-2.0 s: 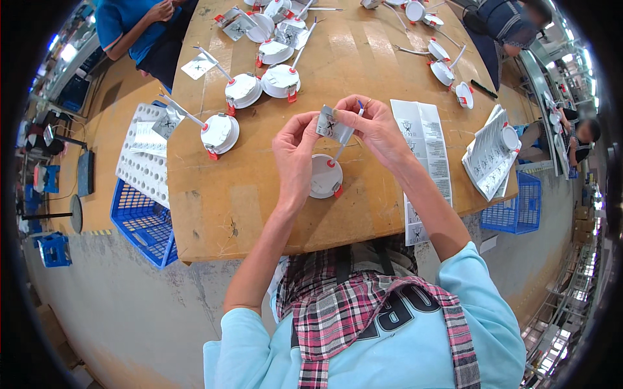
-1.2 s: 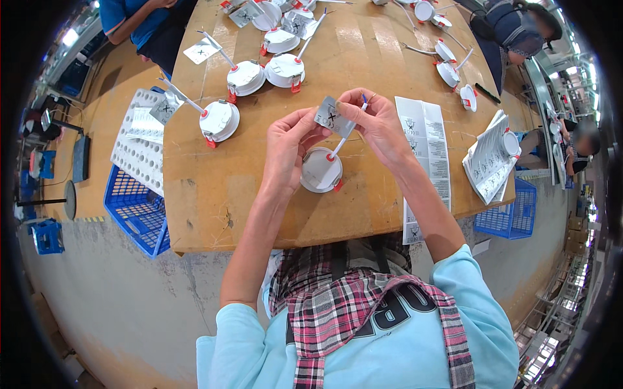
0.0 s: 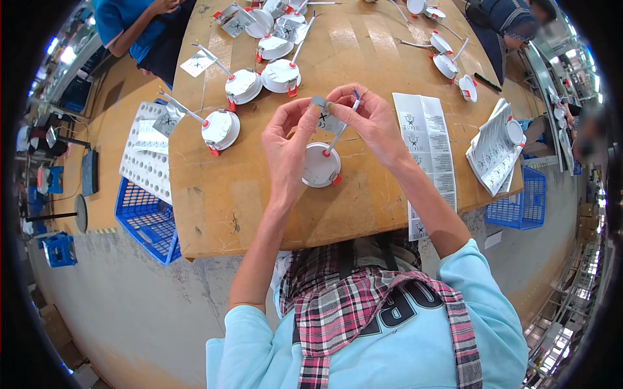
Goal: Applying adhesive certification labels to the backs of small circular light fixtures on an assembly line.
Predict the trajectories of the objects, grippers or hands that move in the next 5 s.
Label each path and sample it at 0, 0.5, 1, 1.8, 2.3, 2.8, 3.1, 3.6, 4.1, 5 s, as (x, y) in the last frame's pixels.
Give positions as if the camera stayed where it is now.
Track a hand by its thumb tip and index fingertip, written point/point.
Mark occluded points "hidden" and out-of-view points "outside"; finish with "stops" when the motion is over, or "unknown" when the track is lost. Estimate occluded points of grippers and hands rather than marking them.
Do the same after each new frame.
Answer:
round white downlight with red clips and cable: (319, 165) (320, 165) (319, 166) (323, 181) (331, 193) (326, 193) stops
silver certification label: (328, 117) (321, 120) (313, 119) (307, 124) (314, 129) (316, 128) (320, 128) (319, 127) (321, 136) (317, 139)
left hand: (313, 106)/(316, 106) (303, 110)/(306, 109) (285, 116)/(298, 106) (322, 156)/(317, 147) (331, 160)/(322, 149) (330, 161)/(315, 149) (331, 161)/(317, 148) (318, 147)/(312, 133) (320, 138)/(325, 115) (316, 144)/(323, 111)
right hand: (333, 108)/(330, 102) (334, 111)/(333, 102) (336, 113)/(330, 103) (359, 131)/(358, 117) (337, 143)/(339, 134) (339, 148)/(341, 142) (339, 148)/(342, 144) (336, 148)/(339, 145) (338, 160)/(339, 152) (339, 134)/(339, 126)

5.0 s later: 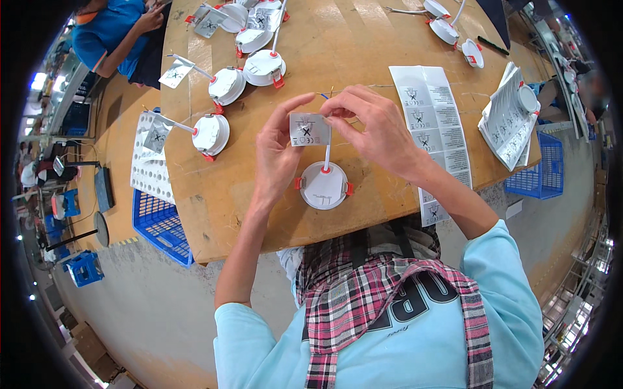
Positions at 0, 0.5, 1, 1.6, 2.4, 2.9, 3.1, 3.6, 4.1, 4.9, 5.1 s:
round white downlight with red clips and cable: (324, 186) (326, 193) (338, 198) (346, 198) (363, 180) (363, 187) (365, 185) (358, 174) (360, 186) (360, 153) (362, 153)
silver certification label: (310, 129) (317, 141) (322, 149) (324, 151) (336, 152) (337, 148) (339, 143) (344, 131) (351, 145) (353, 120) (357, 116)
left hand: (310, 135)/(312, 99) (315, 138)/(320, 120) (312, 141)/(318, 136) (314, 150)/(318, 142) (323, 142)/(329, 131) (322, 143)/(330, 133) (320, 140)/(331, 133) (322, 114)/(333, 106) (345, 143)/(344, 133) (340, 131)/(345, 124) (342, 131)/(349, 123)
right hand: (332, 121)/(331, 113) (337, 130)/(336, 125) (338, 139)/(334, 133) (344, 151)/(346, 143) (343, 144)/(341, 126) (350, 145)/(351, 133) (356, 146)/(360, 137) (358, 135)/(361, 124) (359, 142)/(359, 131) (369, 117)/(370, 117) (369, 107)/(370, 109)

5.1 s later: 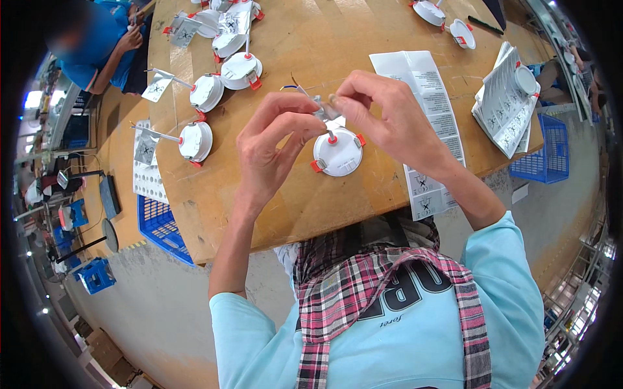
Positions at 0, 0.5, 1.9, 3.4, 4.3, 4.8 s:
round white downlight with red clips and cable: (337, 152) (334, 138) (328, 148) (332, 151) (357, 154) (355, 159)
silver certification label: (329, 113) (316, 94) (326, 94) (330, 97) (344, 108) (343, 110)
left hand: (316, 130)/(320, 122) (278, 118)/(279, 104) (279, 91)/(284, 95) (333, 135)/(336, 129) (362, 141)/(348, 129) (331, 115)/(326, 113)
right hand: (339, 103)/(343, 104) (345, 95)/(350, 98) (369, 102)/(375, 105) (372, 106)/(368, 113) (366, 104)/(364, 98) (364, 107)/(360, 103)

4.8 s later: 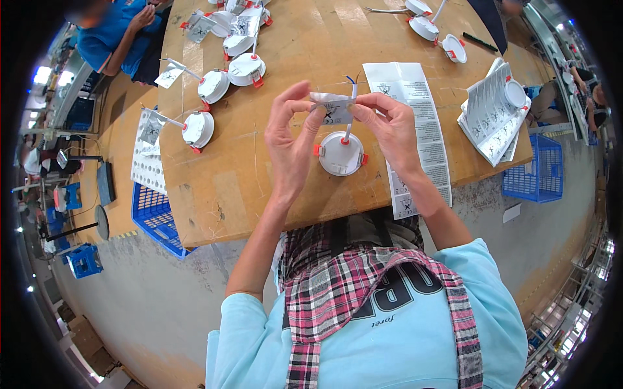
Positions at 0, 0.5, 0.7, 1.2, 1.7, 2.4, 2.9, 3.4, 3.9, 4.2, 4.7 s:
round white downlight with red clips and cable: (341, 154) (340, 153) (340, 154) (343, 158) (340, 154) (342, 149) (360, 139) (349, 149) (348, 134) (347, 131) (338, 125)
silver certification label: (333, 109) (330, 109) (331, 111) (332, 119) (335, 117) (338, 115) (357, 102) (348, 101) (343, 91) (336, 86) (334, 76)
left hand: (322, 112)/(318, 110) (316, 111)/(316, 109) (316, 111)/(315, 111) (318, 117)/(312, 120) (324, 121)/(315, 122) (325, 115)/(318, 113) (298, 98)/(283, 82) (345, 104)/(340, 88) (337, 81)/(339, 86) (345, 92)/(342, 77) (338, 82)/(338, 85)
right hand: (352, 108)/(349, 105) (351, 107)/(348, 104) (352, 107)/(348, 106) (350, 117)/(351, 115) (355, 117)/(355, 112) (357, 115)/(359, 111) (380, 102)/(380, 101) (365, 95)/(361, 96) (357, 81)/(353, 90) (354, 79)/(351, 88) (352, 68)/(348, 76)

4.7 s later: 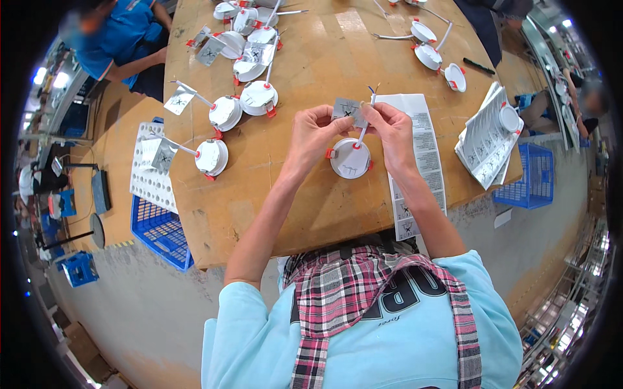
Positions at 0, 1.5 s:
round white downlight with red clips and cable: (350, 159) (289, 42)
silver certification label: (349, 113) (266, 34)
left hand: (352, 119)/(350, 118) (311, 128)/(308, 115)
right hand: (366, 105)/(360, 111) (327, 32)/(330, 23)

